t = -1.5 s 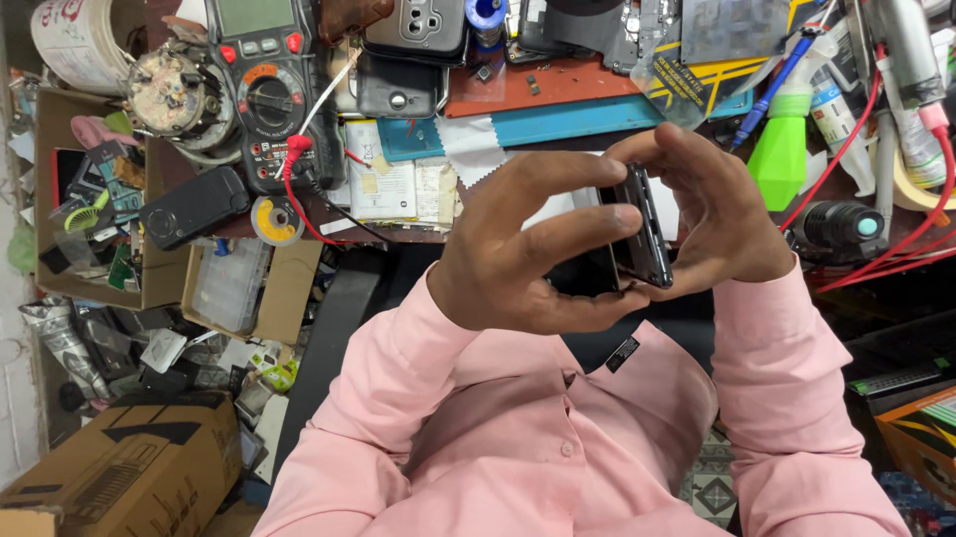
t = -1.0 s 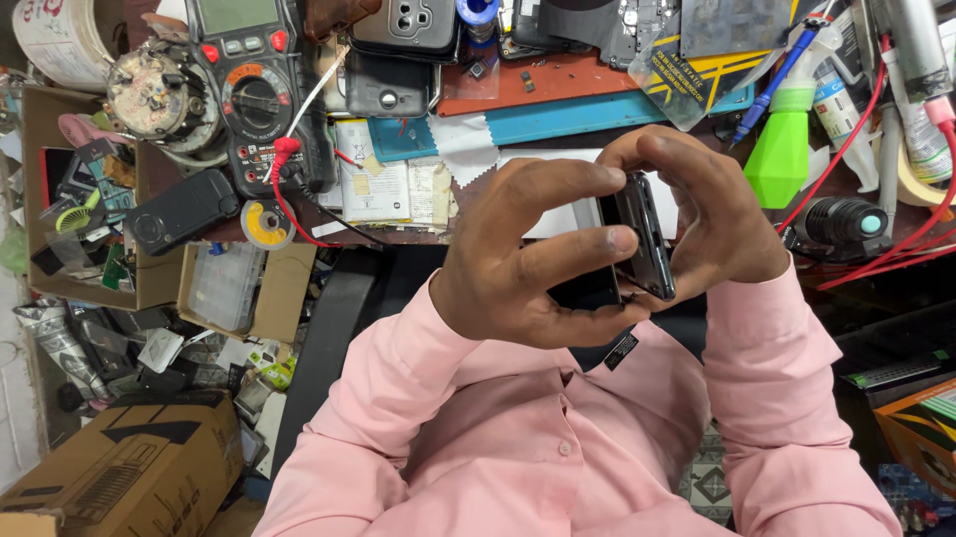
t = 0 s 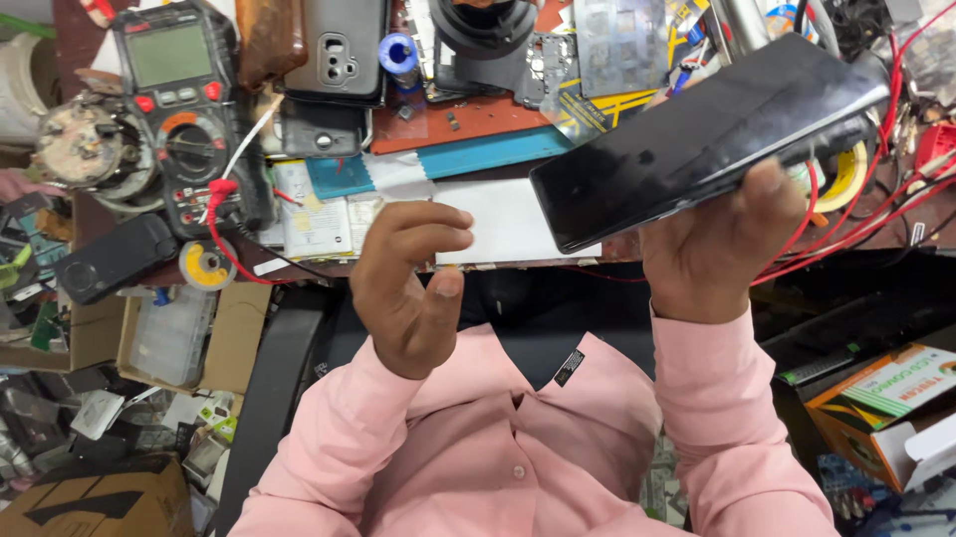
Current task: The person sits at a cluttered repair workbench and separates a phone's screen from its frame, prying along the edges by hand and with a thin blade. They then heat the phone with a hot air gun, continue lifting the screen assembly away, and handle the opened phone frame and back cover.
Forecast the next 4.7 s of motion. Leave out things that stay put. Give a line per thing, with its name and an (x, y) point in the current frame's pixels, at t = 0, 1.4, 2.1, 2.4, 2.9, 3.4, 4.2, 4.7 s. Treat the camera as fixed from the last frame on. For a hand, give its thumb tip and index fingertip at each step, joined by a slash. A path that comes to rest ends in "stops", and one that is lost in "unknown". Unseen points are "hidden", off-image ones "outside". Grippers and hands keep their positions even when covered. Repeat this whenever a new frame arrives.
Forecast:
black smartphone: (702, 146) (528, 314) (477, 285) (459, 249) (450, 256) (443, 261) (425, 257) (423, 259)
thin metal stencil sheet: (621, 45) (621, 45) (621, 45) (621, 45) (563, 45) (691, 56) (490, 253) (500, 262)
left hand: (459, 269)/(461, 233) (528, 409)/(506, 162) (481, 353)/(444, 163) (485, 322)/(407, 148) (480, 315)/(407, 156) (481, 315)/(384, 166) (468, 307)/(362, 197) (468, 303)/(378, 191)
right hand: (772, 168)/(734, 96) (550, 464)/(560, 499) (562, 472)/(522, 408) (593, 124)/(649, 59) (582, 81)/(617, 34) (732, 43)/(752, 31) (493, 247)/(519, 232) (490, 255)/(536, 235)

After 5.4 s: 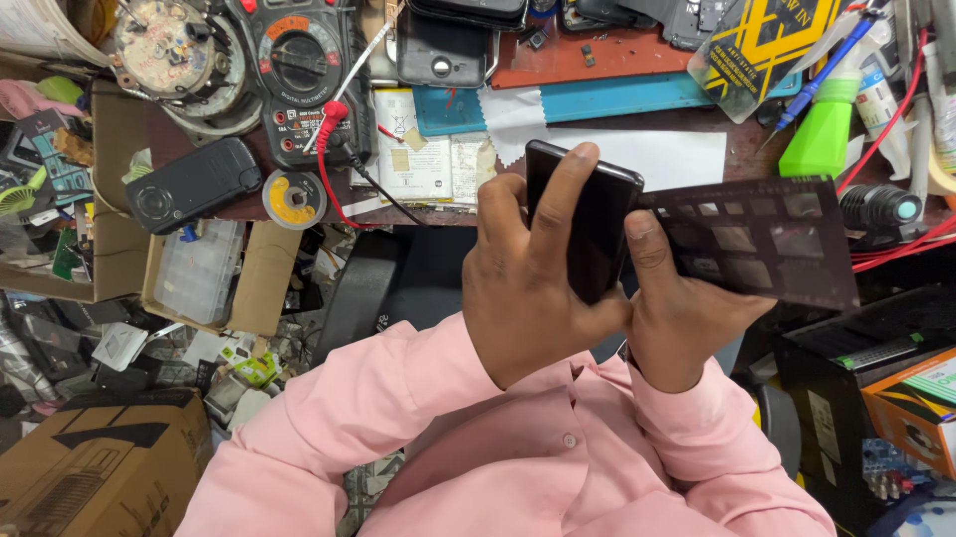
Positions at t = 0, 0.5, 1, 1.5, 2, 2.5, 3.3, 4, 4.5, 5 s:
black smartphone: (592, 221) (577, 218) (581, 199) (580, 206) (577, 206) (702, 222) (687, 254) (443, 284) (63, 194) hidden
thin metal stencil sheet: (751, 242) (628, 79) (524, 38) (539, 58) (536, 53) (727, 62) (720, 93) (561, 110) hidden hidden
left hand: (613, 280)/(577, 149) (616, 259)/(505, 92) (589, 230)/(495, 95) (562, 224)/(506, 109) (562, 221)/(506, 127) (669, 290)/(687, 184) (656, 272)/(710, 194) (393, 190)/(442, 181) unknown
right hand: (638, 216)/(726, 193) (644, 284)/(674, 169) (623, 284)/(632, 219) (618, 278)/(635, 225) (615, 275)/(636, 228) (805, 224)/(779, 235) (728, 234)/(715, 189) outside unknown

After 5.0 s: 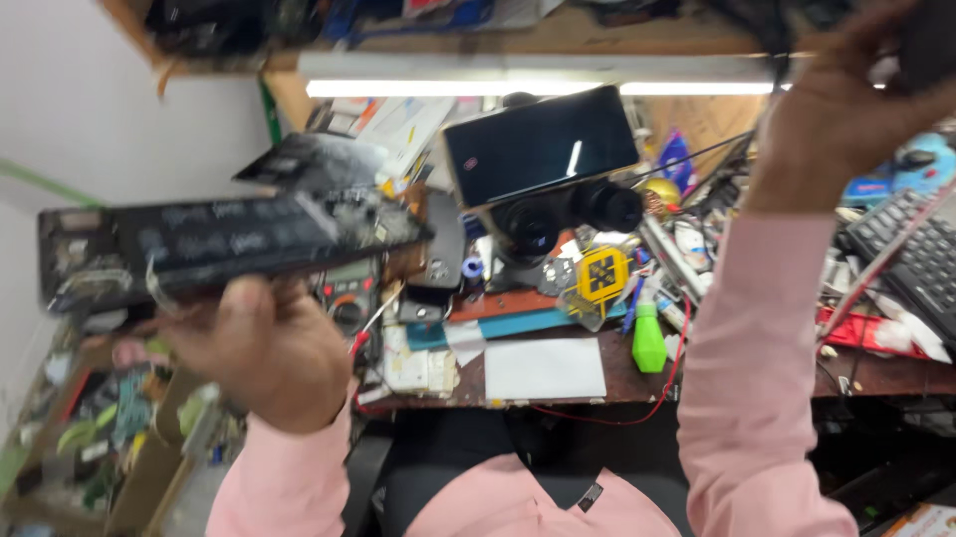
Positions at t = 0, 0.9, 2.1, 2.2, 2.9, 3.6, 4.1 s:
black smartphone: (232, 246) (257, 261) (211, 297) (217, 296) (218, 309) (255, 303) (271, 306)
thin metal stencil sheet: (311, 164) (270, 229) hidden hidden hidden hidden hidden
black hot air gun: (929, 45) (549, 276) (508, 303) (513, 305) (514, 310) (527, 322) (531, 331)
left hand: (258, 278)/(207, 256) (238, 289)/(228, 289) (207, 310)/(212, 301) (212, 308)/(218, 300) (220, 310)/(237, 292) (263, 309)/(282, 288) (269, 313)/(294, 290)
right hand: outside (591, 334)/(604, 266) (513, 345)/(566, 323) (518, 361)/(568, 335) (513, 352)/(566, 331) (527, 364)/(580, 346) (525, 373)/(578, 357)

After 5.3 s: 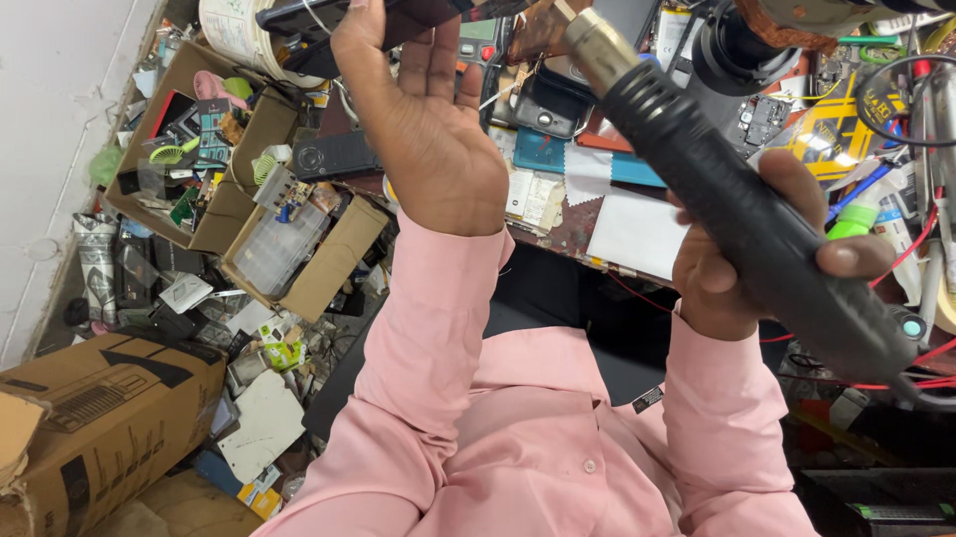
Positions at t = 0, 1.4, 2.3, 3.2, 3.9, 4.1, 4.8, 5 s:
black smartphone: (385, 12) (399, 20) (410, 22) (435, 21) (444, 9) (446, 8) stops
black hot air gun: (729, 209) (681, 196) (668, 199) (663, 203) (648, 209) (649, 208) (651, 203) (652, 215)
left hand: (359, 29)/(395, 14) (371, 32)/(408, 25) (376, 35)/(412, 23) (384, 38)/(417, 23) (392, 30)/(418, 19) (396, 35)/(419, 15) stops
right hand: (703, 281)/(812, 247) (637, 253)/(709, 253) (628, 242)/(696, 243) (619, 245)/(682, 252) (624, 248)/(683, 267) (617, 254)/(672, 273) (613, 246)/(669, 252) (625, 260)/(678, 274)

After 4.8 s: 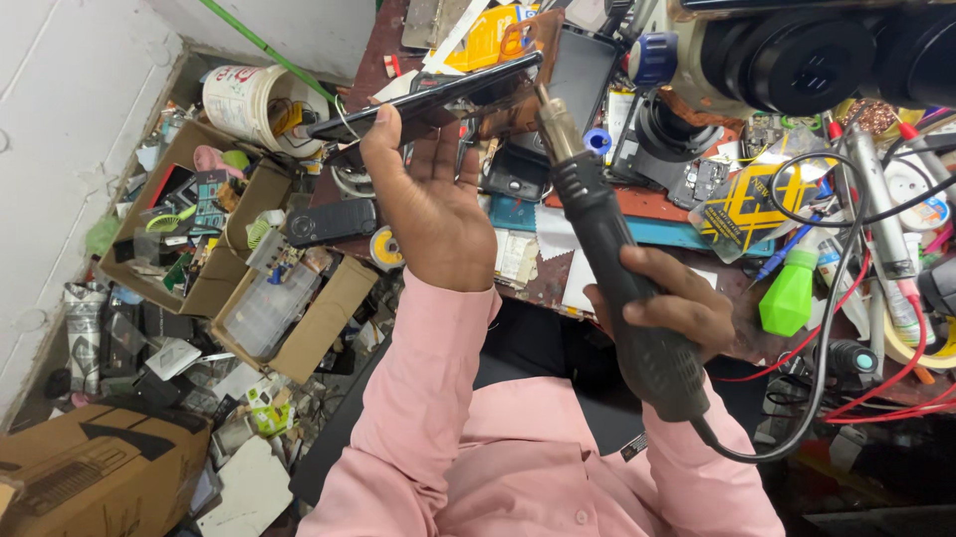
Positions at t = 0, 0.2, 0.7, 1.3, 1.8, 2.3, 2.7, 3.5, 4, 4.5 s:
black smartphone: (427, 101) (427, 103) (441, 116) (441, 114) (441, 118) (440, 120) (439, 122) (451, 120) stops
black hot air gun: (615, 261) (617, 272) (611, 286) (624, 277) (617, 272) (608, 270) (614, 289) (611, 292) (607, 299) (614, 299)
left hand: (379, 125)/(399, 110) (380, 129)/(401, 112) (397, 136)/(413, 119) (396, 138)/(412, 122) (396, 144)/(413, 127) (392, 147)/(412, 130) (390, 148)/(411, 131) (403, 142)/(425, 124) stops
right hand: (586, 301)/(636, 305) (597, 314)/(644, 325) (590, 321)/(638, 340) (596, 311)/(643, 315) (593, 307)/(639, 310) (584, 312)/(624, 318) (594, 322)/(650, 343) (582, 334)/(628, 356) (581, 337)/(622, 360) (585, 330)/(639, 361)

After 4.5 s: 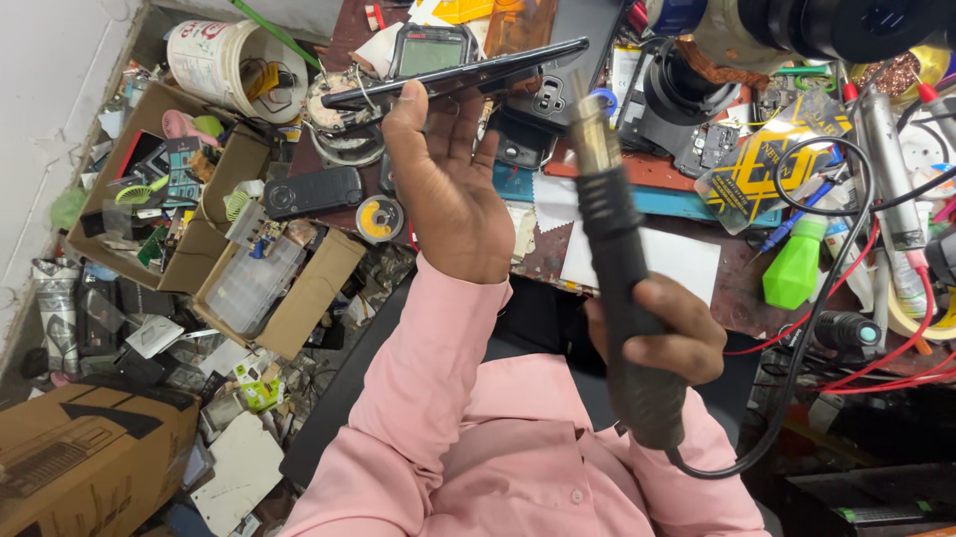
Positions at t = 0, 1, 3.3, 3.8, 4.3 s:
black smartphone: (454, 76) (453, 82) (602, 245) (709, 334) (710, 326)
thin metal stencil sheet: hidden hidden (611, 152) (669, 183) (680, 191)
left hand: (403, 101)/(426, 85) (401, 110)/(420, 87) (634, 302)/(578, 185) (675, 362)/(700, 277) (659, 344)/(693, 271)
right hand: (590, 303)/(648, 335) (587, 293)/(639, 307) unknown

